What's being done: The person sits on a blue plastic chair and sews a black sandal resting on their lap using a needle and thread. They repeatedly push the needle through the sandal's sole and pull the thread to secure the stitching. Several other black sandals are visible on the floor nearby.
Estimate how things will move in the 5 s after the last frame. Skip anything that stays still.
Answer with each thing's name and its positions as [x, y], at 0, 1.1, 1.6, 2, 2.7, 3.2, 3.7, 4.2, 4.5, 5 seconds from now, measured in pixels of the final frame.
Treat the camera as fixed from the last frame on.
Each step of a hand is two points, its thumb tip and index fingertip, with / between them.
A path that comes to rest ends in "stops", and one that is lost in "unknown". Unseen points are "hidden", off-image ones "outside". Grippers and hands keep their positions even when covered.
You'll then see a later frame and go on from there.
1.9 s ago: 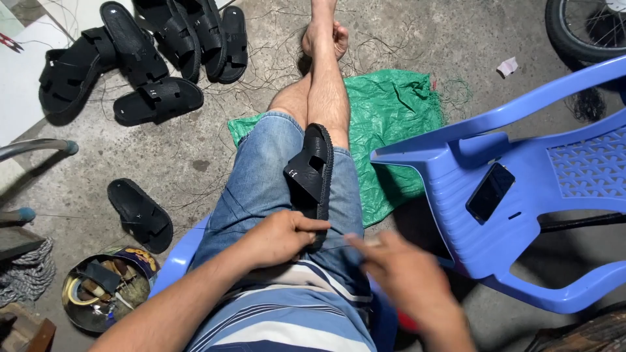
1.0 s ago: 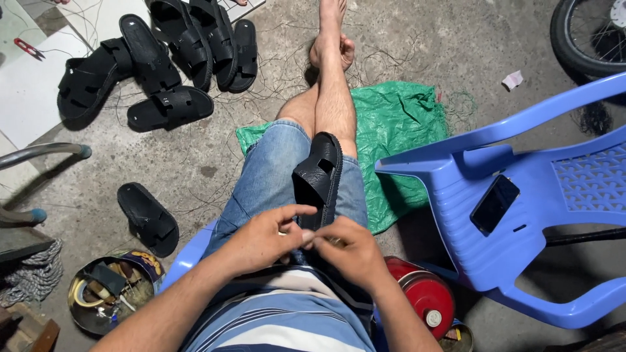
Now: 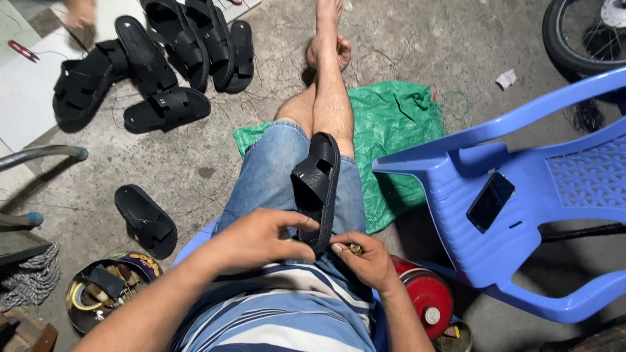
sewing awl needle: [353, 248] [343, 234] [343, 235] [335, 232] [338, 235] [357, 248] [333, 244] [518, 231] [350, 240] [352, 239]
thin dark thread: [315, 241] hidden [317, 243] [316, 239] [311, 230] [334, 230] [304, 239] [301, 238] [300, 238] [323, 230]
left hand: [314, 257]/[318, 230] [289, 233]/[300, 222] [317, 246]/[315, 243] [315, 244]/[315, 242] [311, 234]/[312, 225] [310, 233]/[332, 224] [300, 243]/[309, 210] [298, 235]/[299, 231] [296, 241]/[295, 244] [308, 233]/[314, 222]
right hand: [336, 250]/[332, 244] [345, 252]/[329, 237] [343, 253]/[327, 234] [331, 246]/[325, 231] [333, 252]/[325, 232] [340, 251]/[339, 238] [317, 245]/[309, 237] [521, 210]/[522, 207] [331, 239]/[330, 231] [332, 238]/[332, 237]

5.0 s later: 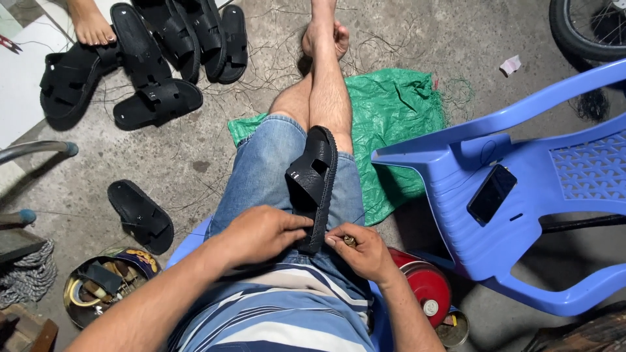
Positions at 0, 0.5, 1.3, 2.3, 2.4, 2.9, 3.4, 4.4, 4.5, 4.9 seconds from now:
sewing awl needle: [348, 241] [367, 214] [343, 230] [340, 229] [339, 232] [337, 232] [329, 241] [378, 247] [365, 261] [356, 245]
thin dark thread: [319, 233] hidden hidden hidden hidden [314, 242] [302, 248] [343, 238] [338, 237] [331, 236]
left hand: [303, 237]/[309, 225] [262, 197]/[269, 181] [305, 242]/[309, 225] [221, 192]/[237, 177] [297, 241]/[299, 222] [314, 245]/[313, 241] [299, 255]/[293, 256] [315, 238]/[332, 225] [310, 240]/[332, 227] [296, 257]/[311, 212]
right hand: [328, 241]/[328, 239] [367, 229]/[352, 215] [347, 248]/[328, 233] [347, 247]/[323, 233] [346, 250]/[321, 234] [332, 252]/[320, 232] [324, 261]/[316, 238] [376, 266]/[357, 238] [354, 267]/[348, 236] [342, 243]/[335, 249]

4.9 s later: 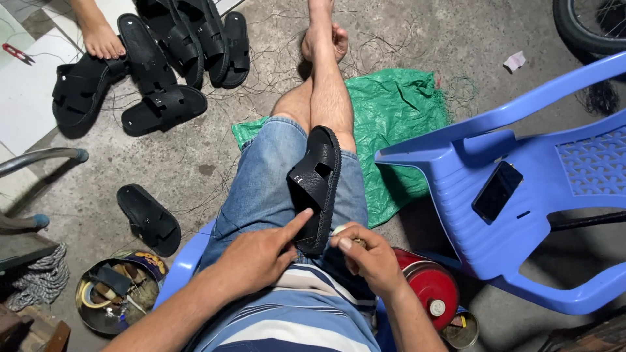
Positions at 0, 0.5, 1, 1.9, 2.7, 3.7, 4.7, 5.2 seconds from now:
sewing awl needle: [355, 242] [506, 237] [346, 237] [367, 223] [340, 232] [331, 234] [338, 247] [539, 241]
thin dark thread: [331, 233] [316, 239] [301, 245] hidden [316, 241] [307, 232] [303, 249] [304, 253]
left hand: [296, 255]/[311, 209] [296, 224]/[303, 220] [292, 250]/[302, 261] [228, 178]/[243, 190] [313, 244]/[313, 240] [301, 232]/[306, 226] [295, 254]/[306, 207] [290, 232]/[300, 228]
right hand: [341, 240]/[335, 246] [533, 210]/[537, 219] [329, 237]/[328, 233] [368, 240]/[351, 219] [342, 252]/[322, 237] [327, 249]/[321, 234] [327, 248]/[315, 240] [572, 210]/[571, 217]

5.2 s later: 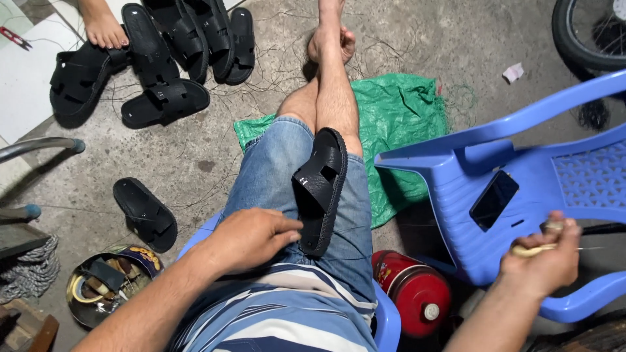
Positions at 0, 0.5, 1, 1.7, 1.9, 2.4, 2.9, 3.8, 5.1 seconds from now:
sewing awl needle: [536, 249] [353, 240] [352, 238] [352, 229] [346, 230] [344, 232] [337, 233] [389, 240] [447, 232]
thin dark thread: [309, 254] [310, 258] [324, 233] [323, 236] [322, 237] [321, 239] [312, 241] [353, 237] [433, 199]
left hand: [296, 233]/[306, 229] [296, 257]/[310, 267] [314, 231]/[319, 226] [141, 147]/[139, 143] [299, 228]/[305, 218] [319, 241]/[320, 236] [308, 249]/[307, 249] [325, 232]/[344, 221] [299, 242]/[302, 238]
right hand: [569, 221]/[567, 228] [335, 239]/[331, 235] [333, 237]/[333, 235] [354, 247]/[341, 230] [345, 246]/[334, 234] [344, 247]/[329, 239] [332, 249]/[325, 233] [392, 259]/[368, 234] [437, 230]/[441, 216]

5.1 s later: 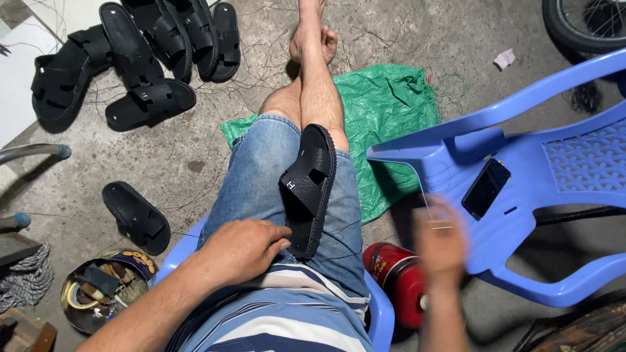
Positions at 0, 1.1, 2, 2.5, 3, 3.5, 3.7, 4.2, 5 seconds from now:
sewing awl needle: [437, 225] [347, 242] [338, 230] [328, 231] [330, 232] [364, 253] [353, 247] [361, 221] [346, 236]
thin dark thread: [423, 192] hidden [313, 240] [305, 240] [303, 230] [334, 235] [326, 237] [309, 219] [301, 243]
left hand: [286, 242]/[290, 237] [294, 236]/[298, 238] [311, 244]/[311, 239] [302, 246]/[300, 243] [300, 237]/[303, 225] [303, 237]/[324, 223] [300, 249]/[306, 226] [290, 222]/[299, 216] [284, 240]/[298, 249]
right hand: [427, 223]/[431, 209] [335, 249]/[329, 241] [340, 248]/[322, 235] [325, 250]/[318, 231] [325, 251]/[318, 232] [344, 255]/[343, 234] [336, 243]/[335, 248] [352, 212]/[350, 212] [329, 235]/[330, 232]

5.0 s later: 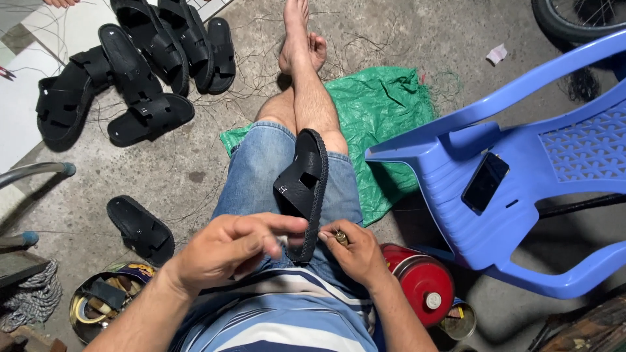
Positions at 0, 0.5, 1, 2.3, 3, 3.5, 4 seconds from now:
sewing awl needle: [339, 237] [345, 240] [346, 232] [325, 228] [337, 236] [345, 237] [328, 227]
thin dark thread: [293, 244] [312, 237] hidden [296, 237] [316, 231] [299, 232] [299, 229]
left hand: [273, 240]/[288, 250] [299, 242]/[305, 228] [116, 150]/[115, 149] [291, 246]/[290, 244] [302, 238]/[322, 218] [295, 247]/[297, 231] [293, 231]/[290, 223]
right hand: [322, 237]/[324, 234] [324, 242]/[324, 239] [346, 248]/[330, 231] [321, 243]/[313, 229] [341, 256]/[324, 231] [328, 237]/[333, 245] [317, 223]/[316, 220]

